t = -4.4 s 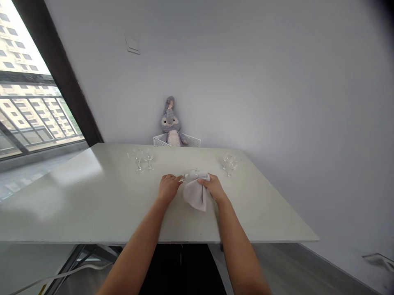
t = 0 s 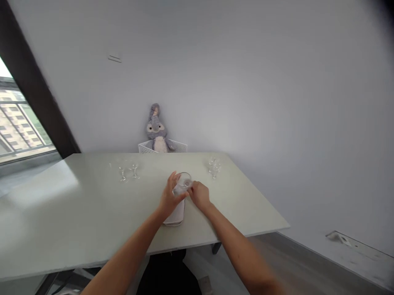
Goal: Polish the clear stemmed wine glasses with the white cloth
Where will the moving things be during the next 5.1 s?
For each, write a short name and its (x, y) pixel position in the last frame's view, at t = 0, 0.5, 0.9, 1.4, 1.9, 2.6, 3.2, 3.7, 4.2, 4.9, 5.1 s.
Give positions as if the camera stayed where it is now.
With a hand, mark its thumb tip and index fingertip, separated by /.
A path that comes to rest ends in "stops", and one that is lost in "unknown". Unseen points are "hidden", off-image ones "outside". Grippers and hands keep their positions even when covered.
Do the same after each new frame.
white cloth: (175, 212) (175, 212) (175, 212) (166, 210) (170, 206) (176, 195) (167, 195) (176, 191) (175, 190) (166, 198) (168, 197)
clear stemmed wine glass: (183, 184) (224, 175) (222, 176) (218, 177) stops
clear stemmed wine glass: (134, 171) (134, 171) (134, 171) (134, 171) (138, 168) (157, 170) (163, 178) (169, 179) stops
left hand: (186, 192)/(177, 174) (166, 190)/(162, 183) (159, 188)/(156, 184) (127, 173)/(131, 172) (130, 169)/(136, 170) (153, 168)/(154, 170) (167, 178)/(164, 173) (173, 185)/(171, 171) (172, 183)/(172, 173) (167, 178)/(172, 178) (166, 179)/(170, 178)
right hand: (190, 187)/(189, 188) (220, 183)/(220, 187) (220, 186)/(223, 186) (169, 190)/(172, 186) (173, 192)/(176, 191) (188, 178)/(185, 180) (171, 186)/(168, 179) (179, 181)/(175, 180) (179, 181)/(176, 180) (170, 191)/(169, 188) (173, 188)/(172, 185)

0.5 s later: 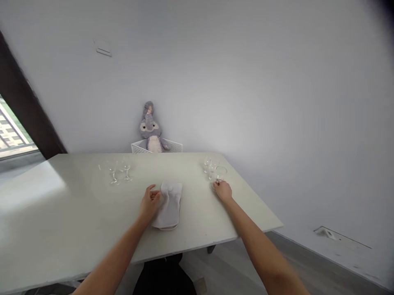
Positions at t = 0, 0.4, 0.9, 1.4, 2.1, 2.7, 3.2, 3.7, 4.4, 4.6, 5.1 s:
white cloth: (168, 206) (168, 206) (160, 216) (164, 211) (171, 200) (161, 202) (171, 197) (170, 195) (160, 204) (162, 203) (170, 203)
clear stemmed wine glass: (126, 171) (126, 171) (126, 173) (131, 170) (151, 172) (157, 180) (164, 181) (163, 182) (163, 185) (163, 184) (167, 186)
left hand: (160, 193)/(156, 186) (153, 191)/(150, 186) (118, 175)/(123, 175) (121, 171)/(128, 172) (146, 170)/(147, 171) (161, 180)/(159, 175) (168, 188)/(165, 173) (166, 186)/(167, 174) (162, 180)/(166, 180) (160, 181)/(165, 180) (164, 189)/(167, 182)
right hand: (216, 184)/(216, 188) (216, 187)/(219, 186) (164, 192)/(167, 188) (167, 194)/(171, 193) (183, 179)/(180, 182) (166, 189)/(163, 181) (174, 184)/(169, 182) (174, 183)/(170, 182) (165, 194)/(164, 190) (168, 191)/(166, 188) (173, 190)/(171, 187)

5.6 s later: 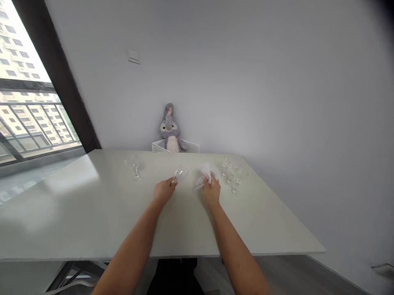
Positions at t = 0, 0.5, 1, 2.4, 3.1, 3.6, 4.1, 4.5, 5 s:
white cloth: (204, 177) (196, 187) (191, 192) (186, 202) (189, 202) (182, 208) (191, 212) stops
clear stemmed wine glass: (179, 175) (192, 189) (189, 176) (172, 179) (170, 178) (165, 177) (174, 183) (209, 182) (243, 189)
left hand: (176, 183)/(177, 182) (190, 195)/(190, 193) (187, 186)/(187, 187) (177, 175)/(176, 175) (173, 174)/(172, 173) (172, 177)/(161, 172) (179, 190)/(164, 175) (195, 195)/(186, 173) (195, 197)/(195, 187)
right hand: (203, 178)/(201, 175) (197, 180)/(196, 187) (197, 179)/(191, 178) (181, 195)/(179, 193) (185, 192)/(183, 189) (174, 197)/(174, 198) (184, 189)/(185, 184) (199, 179)/(197, 180) (237, 194)/(237, 199)

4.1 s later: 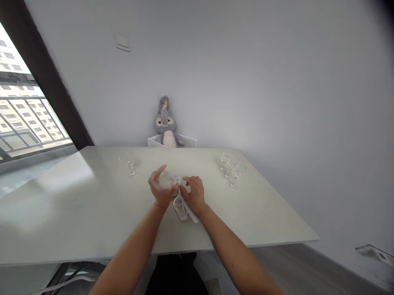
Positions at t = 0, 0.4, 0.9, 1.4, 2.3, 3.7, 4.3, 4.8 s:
white cloth: (183, 208) (183, 208) (183, 208) (183, 208) (186, 207) (182, 190) stops
clear stemmed wine glass: (171, 180) (207, 177) (241, 183) (241, 183) (240, 187) stops
clear stemmed wine glass: (130, 165) (130, 165) (130, 165) (130, 165) (128, 165) (181, 176) stops
left hand: (176, 187)/(159, 172) (192, 192)/(183, 169) (193, 193)/(193, 182) (192, 192)/(192, 186) (118, 169)/(130, 163) (185, 181)/(184, 171) (181, 178)/(183, 171) (181, 178)/(183, 174)
right hand: (181, 185)/(182, 180) (197, 175)/(194, 176) (235, 188)/(235, 193) (236, 189)/(237, 195) (187, 188)/(194, 193) (184, 187)/(182, 182) (187, 183)/(185, 186) (188, 181)/(186, 183)

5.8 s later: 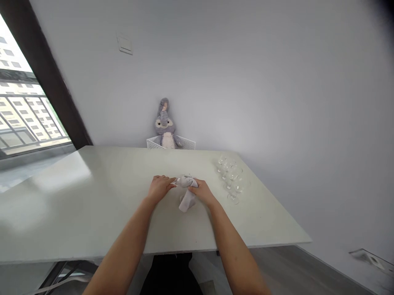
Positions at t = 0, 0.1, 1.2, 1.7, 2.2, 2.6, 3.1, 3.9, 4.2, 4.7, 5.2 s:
white cloth: (187, 194) (189, 191) (194, 185) (190, 190) (186, 195) (186, 196) (184, 185) (181, 200) (178, 204) (182, 207) (182, 207)
clear stemmed wine glass: (179, 181) (180, 181) (188, 180) (189, 176) (178, 179) (161, 176) (172, 175) (169, 175) (158, 175) (192, 183) (217, 188)
left hand: (176, 185)/(178, 180) (175, 184)/(176, 180) (184, 185)/(183, 183) (184, 187)/(186, 189) (180, 178)/(180, 174) (168, 172)/(160, 169) (178, 177)/(169, 169) (175, 177)/(164, 168) (170, 176)/(151, 169) (193, 192)/(185, 173) (187, 186)/(187, 178)
right hand: (189, 188)/(187, 186) (192, 185)/(190, 184) (200, 174)/(196, 178) (187, 182)/(188, 182) (182, 186)/(178, 190) (184, 193)/(183, 192) (180, 192)/(180, 187) (179, 186)/(178, 187) (180, 188)/(178, 192) (189, 184)/(187, 182) (210, 192)/(208, 194)

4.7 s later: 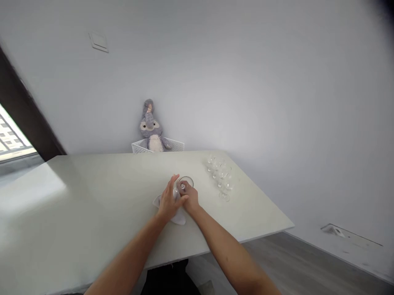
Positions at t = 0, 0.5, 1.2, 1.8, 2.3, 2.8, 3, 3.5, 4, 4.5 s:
white cloth: (175, 214) (175, 214) (167, 217) (110, 228) stops
clear stemmed wine glass: (222, 179) (222, 179) (222, 179) (222, 179) (222, 179) (222, 179) (222, 179) (222, 179) (220, 182) (153, 180)
clear stemmed wine glass: (227, 188) (227, 188) (227, 188) (227, 188) (227, 188) (227, 188) (227, 188) (219, 187) (139, 216) (139, 216)
clear stemmed wine glass: (183, 187) (209, 189) (232, 203) (194, 187) (167, 174) (149, 171) stops
left hand: (185, 195)/(176, 177) (178, 190)/(178, 181) (172, 200)/(173, 202) (150, 219)/(154, 213) (151, 220)/(154, 218) stops
right hand: (180, 187)/(178, 186) (203, 193)/(200, 195) (223, 207)/(223, 210) (192, 195)/(191, 195) (169, 186)/(169, 176) (157, 192)/(158, 181) (187, 201)/(187, 196) (217, 197)/(218, 188) (219, 192)/(222, 186) (204, 188)/(207, 178)

